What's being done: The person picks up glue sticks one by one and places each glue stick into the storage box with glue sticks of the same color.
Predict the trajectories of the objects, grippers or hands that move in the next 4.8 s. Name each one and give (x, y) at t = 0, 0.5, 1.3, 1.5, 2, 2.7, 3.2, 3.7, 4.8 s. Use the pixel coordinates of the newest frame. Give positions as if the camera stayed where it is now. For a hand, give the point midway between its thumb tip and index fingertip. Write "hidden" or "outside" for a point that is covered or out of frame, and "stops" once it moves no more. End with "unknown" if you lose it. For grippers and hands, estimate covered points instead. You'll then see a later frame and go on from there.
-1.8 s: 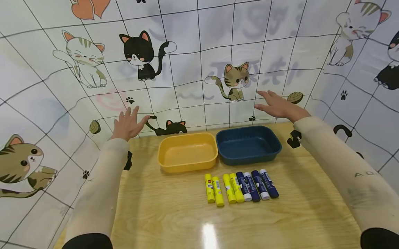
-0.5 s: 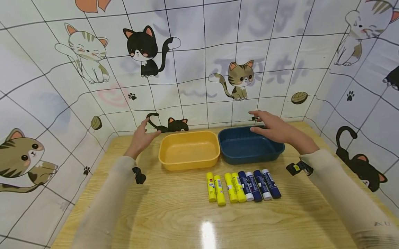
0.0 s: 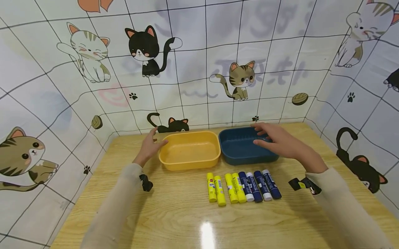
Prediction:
blue glue stick: (272, 184) (272, 184) (272, 184) (272, 184) (272, 184) (272, 184) (273, 183) (275, 181) (276, 170)
left hand: (164, 133) (169, 137) (168, 139) (169, 141) (168, 144) stops
right hand: (255, 133) (262, 158) (267, 172) (268, 174) (267, 178) (267, 180) (270, 179) (271, 177) (272, 166)

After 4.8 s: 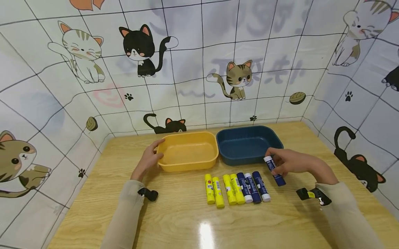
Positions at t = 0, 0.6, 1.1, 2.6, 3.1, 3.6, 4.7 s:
blue glue stick: (274, 171) (272, 166) (273, 157) (265, 135) (265, 136) (264, 139) (264, 145)
right hand: (270, 167) (269, 163) (268, 154) (260, 131) (261, 132) (261, 133) (262, 144)

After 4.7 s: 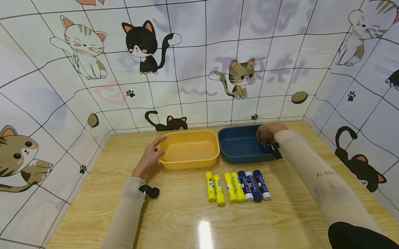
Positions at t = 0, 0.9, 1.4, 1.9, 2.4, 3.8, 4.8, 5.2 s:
right hand: (264, 143) (262, 132) (260, 146) (259, 167) (259, 175) (261, 179) stops

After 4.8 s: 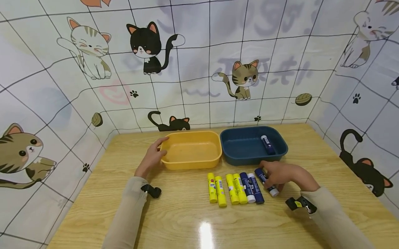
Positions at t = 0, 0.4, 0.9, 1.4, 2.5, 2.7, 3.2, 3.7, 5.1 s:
blue glue stick: (266, 182) (267, 182) (268, 177) (268, 176) (269, 166) (269, 163) (271, 150) (267, 141) (263, 140)
right hand: (264, 179) (264, 179) (264, 175) (263, 174) (263, 162) (263, 159) (265, 146) (262, 136) (260, 134)

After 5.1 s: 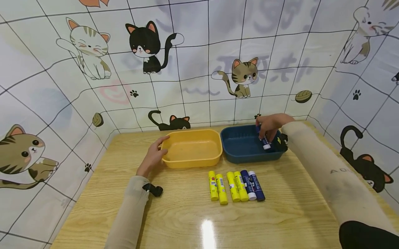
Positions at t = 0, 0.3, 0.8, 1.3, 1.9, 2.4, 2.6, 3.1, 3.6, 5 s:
right hand: (260, 132) (260, 134) (261, 135) (262, 135) (262, 138) (262, 138) (262, 137) (263, 136) (259, 129) (258, 174)

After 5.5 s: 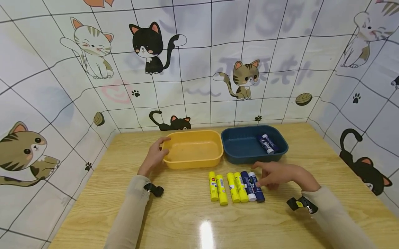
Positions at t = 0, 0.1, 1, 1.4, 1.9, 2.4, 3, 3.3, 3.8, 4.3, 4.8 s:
blue glue stick: (256, 187) (256, 187) (257, 187) (260, 187) (263, 187) (264, 187) (265, 185) (266, 183) (264, 177) (262, 176) (262, 171)
right hand: (256, 178) (256, 179) (255, 182) (258, 182) (260, 182) (261, 183) (263, 183) (264, 182) (262, 176) (259, 173) (259, 168)

